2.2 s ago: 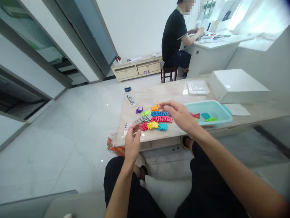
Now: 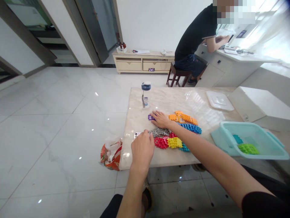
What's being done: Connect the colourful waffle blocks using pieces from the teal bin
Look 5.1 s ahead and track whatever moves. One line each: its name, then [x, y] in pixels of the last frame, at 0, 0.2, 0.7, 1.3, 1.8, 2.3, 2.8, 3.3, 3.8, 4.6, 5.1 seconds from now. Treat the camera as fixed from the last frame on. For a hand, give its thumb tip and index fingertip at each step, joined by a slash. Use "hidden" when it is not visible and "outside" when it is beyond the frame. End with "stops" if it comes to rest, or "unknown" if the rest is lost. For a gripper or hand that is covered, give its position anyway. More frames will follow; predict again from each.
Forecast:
purple printed waffle tiles: [151, 117] [152, 118] [158, 118] stops
bunch of lime green waffle blocks: [248, 149] [248, 149] [248, 149] [248, 149] [248, 146] [240, 145] [237, 145] [237, 144] [238, 145] [263, 131] [205, 123]
left hand: [150, 134]/[149, 135] [150, 136]/[149, 137] [161, 139]/[158, 138] [198, 136]/[192, 135] [203, 142]/[196, 141] [193, 143]/[188, 144] [193, 143]/[188, 144] [194, 144]/[189, 144] [194, 143]/[189, 144] [194, 141]/[190, 142] [187, 124]/[194, 127]
right hand: [152, 121]/[150, 115] [153, 122]/[151, 115] [179, 121]/[174, 111] [256, 127]/[246, 124] [239, 143]/[239, 137] [233, 146]/[238, 143] [236, 150]/[236, 141] [234, 148]/[237, 140] [239, 152]/[233, 144] [249, 132]/[250, 129] [195, 127]/[194, 121]

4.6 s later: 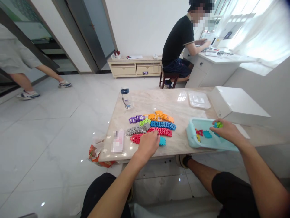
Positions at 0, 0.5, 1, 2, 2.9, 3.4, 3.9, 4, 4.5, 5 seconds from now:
bunch of lime green waffle blocks: [219, 125] [159, 121] [139, 125] [137, 119] [137, 126] [140, 128] [145, 128] [146, 127] [148, 125] [151, 125]
blue triangular waffle piece: hidden [157, 122] [140, 128] hidden hidden [136, 131] [143, 139] [142, 138] [146, 125] [148, 123]
left hand: [158, 136]/[157, 138] [151, 122]/[158, 124] [141, 122]/[150, 120] [135, 118]/[144, 116] unknown
right hand: [211, 127]/[213, 125] [155, 124]/[155, 119] [140, 127]/[136, 122] [131, 120]/[133, 117] [131, 127]/[133, 121] [132, 136]/[134, 116] [140, 130]/[139, 128] [141, 126]/[141, 126] [142, 130]/[144, 118] [144, 127]/[147, 117]

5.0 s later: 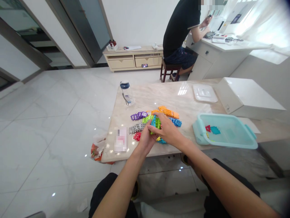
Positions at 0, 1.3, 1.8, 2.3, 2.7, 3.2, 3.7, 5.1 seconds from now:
bunch of lime green waffle blocks: [157, 124] [152, 124] [151, 121] [158, 123] [149, 125] [145, 122] [151, 126] [151, 125]
blue triangular waffle piece: [154, 122] [159, 124] [224, 115] [219, 127] [214, 140] stops
left hand: [153, 121]/[156, 118] [147, 119]/[150, 119] [149, 118]/[153, 119] [155, 117]/[157, 121] [148, 119]/[152, 121] [143, 122]/[148, 126] [150, 122]/[155, 123] [149, 124]/[154, 123]
right hand: [149, 126]/[151, 114] [157, 133]/[155, 115] [220, 119]/[217, 111] [193, 122]/[194, 110] [141, 139]/[145, 111] [138, 126]/[140, 118] [146, 136]/[146, 119] [143, 132]/[145, 117]

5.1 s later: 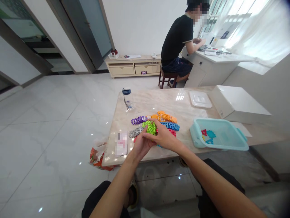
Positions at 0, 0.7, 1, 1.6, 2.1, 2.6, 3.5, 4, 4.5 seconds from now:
bunch of lime green waffle blocks: [151, 128] [150, 130] [150, 131] [151, 134] [151, 133] [150, 132] [152, 132] [155, 138] [153, 136]
left hand: [150, 128]/[154, 126] [148, 127]/[157, 129] [148, 126]/[154, 130] [153, 130]/[155, 135] [156, 135]/[154, 136] [153, 130]/[156, 131] [156, 131]/[158, 132] [159, 135]/[161, 131] [158, 139]/[159, 135]
right hand: [144, 135]/[146, 121] [145, 138]/[145, 126] [145, 137]/[144, 122] [148, 141]/[144, 127] [148, 142]/[144, 128] [147, 142]/[143, 122] [150, 142]/[145, 128] [152, 143]/[147, 134] [150, 146]/[146, 127]

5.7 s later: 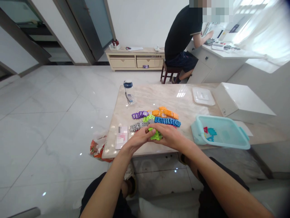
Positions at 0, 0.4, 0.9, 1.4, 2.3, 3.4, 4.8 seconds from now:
bunch of lime green waffle blocks: [155, 134] [157, 121] [146, 118] [148, 115] stops
bunch of yellow waffle blocks: hidden hidden hidden hidden [203, 131] [200, 132] [216, 117]
left hand: [156, 130]/[160, 131] [127, 112]/[130, 115] [119, 114]/[121, 114] [135, 118]/[135, 118] [163, 121]/[163, 119] [147, 119]/[148, 120] [159, 123]/[160, 124]
right hand: [152, 140]/[148, 128] [155, 127]/[153, 120] [143, 123]/[142, 118] [169, 115]/[167, 112] [201, 137]/[206, 132] [200, 136]/[199, 135] [210, 116]/[215, 118]

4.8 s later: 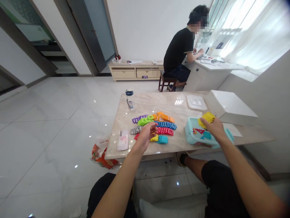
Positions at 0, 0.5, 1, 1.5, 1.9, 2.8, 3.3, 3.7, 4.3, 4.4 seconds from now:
bunch of yellow waffle blocks: [207, 119] [156, 115] [151, 116] [147, 120] [142, 120] [149, 125] [149, 129] [151, 128] stops
left hand: [156, 123]/[157, 125] [148, 119]/[150, 121] [147, 116]/[155, 117] [146, 119]/[153, 121] [140, 117]/[146, 118] [148, 120]/[151, 121] [149, 122]/[152, 125] [154, 123]/[156, 124] [155, 124]/[156, 128] [154, 124]/[155, 128]
right hand: [201, 118]/[206, 120] [153, 115]/[157, 116] [149, 119]/[153, 117] [147, 124]/[148, 122] [142, 124]/[144, 123] [149, 132]/[146, 115] [148, 132]/[143, 122] [153, 130]/[148, 126] stops

